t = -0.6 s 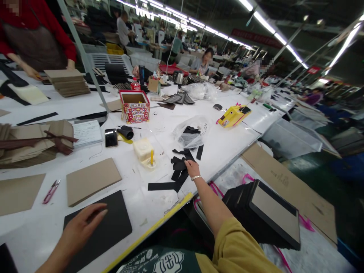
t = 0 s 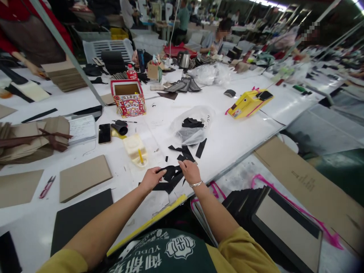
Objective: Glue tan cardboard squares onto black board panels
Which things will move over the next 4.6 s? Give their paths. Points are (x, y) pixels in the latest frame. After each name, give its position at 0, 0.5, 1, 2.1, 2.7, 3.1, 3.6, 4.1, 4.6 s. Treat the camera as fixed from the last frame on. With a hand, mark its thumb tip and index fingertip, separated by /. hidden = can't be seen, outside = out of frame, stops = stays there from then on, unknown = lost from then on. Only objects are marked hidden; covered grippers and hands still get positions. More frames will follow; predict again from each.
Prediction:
black fabric strip: (162, 186) (160, 184) (154, 185) (160, 187) (158, 188) (157, 193) (154, 192) (152, 196) (152, 202)
left hand: (167, 170)/(165, 174) (157, 180)/(154, 188) (153, 177)/(150, 185) (153, 182)/(151, 187) (153, 187)/(151, 184) (147, 188)/(143, 192) (144, 190)/(144, 191) (144, 194)/(145, 193) (142, 200)/(139, 201)
right hand: (179, 162)/(183, 168) (173, 166)/(172, 163) (160, 186)/(161, 189) (156, 187)/(167, 189) (153, 191)/(157, 196) (151, 193)/(155, 196) (149, 189)/(150, 194) (148, 195)/(146, 198) (164, 187)/(168, 190)

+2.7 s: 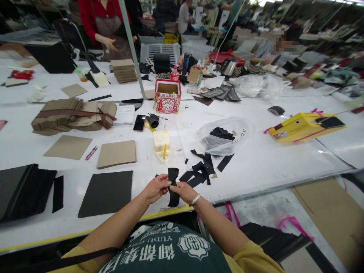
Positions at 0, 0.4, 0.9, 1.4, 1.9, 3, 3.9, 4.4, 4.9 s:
black fabric strip: (173, 186) (171, 190) (168, 188) (166, 191) (163, 197) (174, 190) (180, 194) stops
black fabric strip: hidden hidden hidden hidden (189, 175) (187, 167) (181, 175) (178, 181) (177, 191)
black fabric strip: hidden hidden hidden hidden hidden hidden hidden (187, 187) (180, 179)
left hand: (171, 183)/(170, 180) (166, 182)/(161, 184) (163, 182)/(162, 183) (162, 186)/(162, 185) (156, 191)/(153, 191) (164, 184)/(160, 184) (177, 177)/(177, 180) (176, 176)/(175, 181) (164, 186)/(162, 185)
right hand: (171, 187)/(172, 193) (168, 188)/(170, 192) (167, 184)/(167, 188) (165, 189)/(162, 191) (179, 187)/(182, 192) (190, 171)/(190, 172) (184, 174)/(184, 177) (184, 177)/(189, 179) (180, 181)/(182, 180)

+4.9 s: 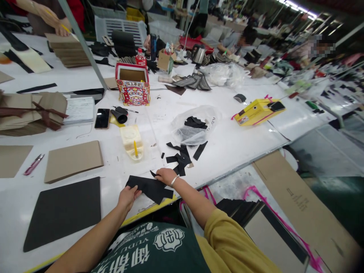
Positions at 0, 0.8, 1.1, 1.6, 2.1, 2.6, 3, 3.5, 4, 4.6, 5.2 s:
black fabric strip: (150, 190) (156, 195) stops
black fabric strip: (156, 175) (162, 171) (160, 169) (157, 183) (157, 182) hidden hidden hidden hidden hidden hidden
black fabric strip: (172, 159) (172, 159) (172, 159) (172, 159) (178, 156) (157, 180) (157, 182) hidden hidden hidden hidden
black fabric strip: hidden hidden hidden (176, 169) (176, 169) (176, 169) (173, 173) (178, 169) (181, 165) (162, 176) (170, 171)
left hand: (139, 186)/(136, 186) (133, 185)/(128, 180) (148, 184)/(146, 181) (151, 182)/(151, 179) (143, 186)/(137, 185) (160, 187)/(160, 175) (153, 186)/(150, 187) (149, 184)/(147, 180) (157, 182)/(156, 174) (157, 177)/(155, 183) (159, 183)/(163, 179)
right hand: (156, 177)/(158, 176) (169, 178)/(168, 178) (164, 176)/(167, 178) (164, 187)/(164, 185) (179, 159)/(179, 157) (162, 184)/(158, 184) (177, 169)/(177, 164) (186, 162)/(185, 163) (182, 158)/(188, 163) (172, 162)/(178, 169) (178, 172)/(182, 172)

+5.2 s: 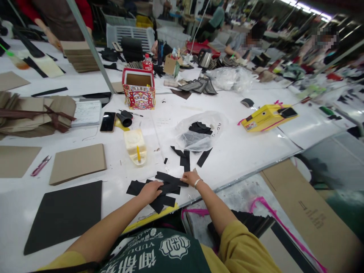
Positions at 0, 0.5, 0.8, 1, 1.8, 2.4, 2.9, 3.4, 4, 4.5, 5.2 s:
black fabric strip: (177, 152) (175, 152) (167, 179) (167, 180) (164, 179) hidden hidden hidden hidden hidden hidden
black fabric strip: (187, 161) (187, 161) (187, 161) (187, 161) (190, 161) (175, 180) (162, 183) (159, 188) (163, 188) (166, 187) hidden
black fabric strip: (204, 157) (204, 157) (204, 157) (204, 157) (204, 157) (204, 157) (204, 157) (204, 157) (204, 157) (204, 157) (180, 173)
left hand: (161, 191)/(165, 186) (153, 193)/(155, 187) (150, 194)/(151, 190) (153, 197)/(154, 193) (158, 190)/(156, 188) (168, 178)/(171, 183) (164, 180)/(162, 186) (152, 182)/(149, 187) (150, 184)/(147, 190) (151, 187)/(144, 196) (164, 189)/(161, 179)
right hand: (181, 180)/(185, 180) (182, 156)/(182, 157) (176, 180)/(179, 181) (178, 186)/(180, 186) (188, 160)/(189, 163) (172, 177)/(181, 181) (165, 191)/(171, 194) (167, 186)/(174, 190) (173, 186)/(177, 188) (180, 178)/(185, 185) (182, 172)/(186, 178)

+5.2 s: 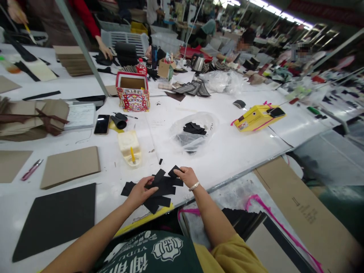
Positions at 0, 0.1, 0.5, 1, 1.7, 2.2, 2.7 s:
black fabric strip: (174, 172) (167, 177) (155, 182) (134, 196) (129, 201) (145, 196) (159, 182)
left hand: (157, 188)/(155, 178) (162, 187)/(160, 173) (156, 186)/(154, 190) (135, 179)/(139, 188) (134, 191)/(137, 192) (144, 192)/(143, 191) (141, 188)/(145, 186)
right hand: (175, 170)/(179, 177) (169, 174)/(174, 180) (157, 172)/(168, 181) (137, 200)/(142, 202) (135, 200)/(140, 202) (144, 195)/(153, 198) (172, 178)/(173, 177)

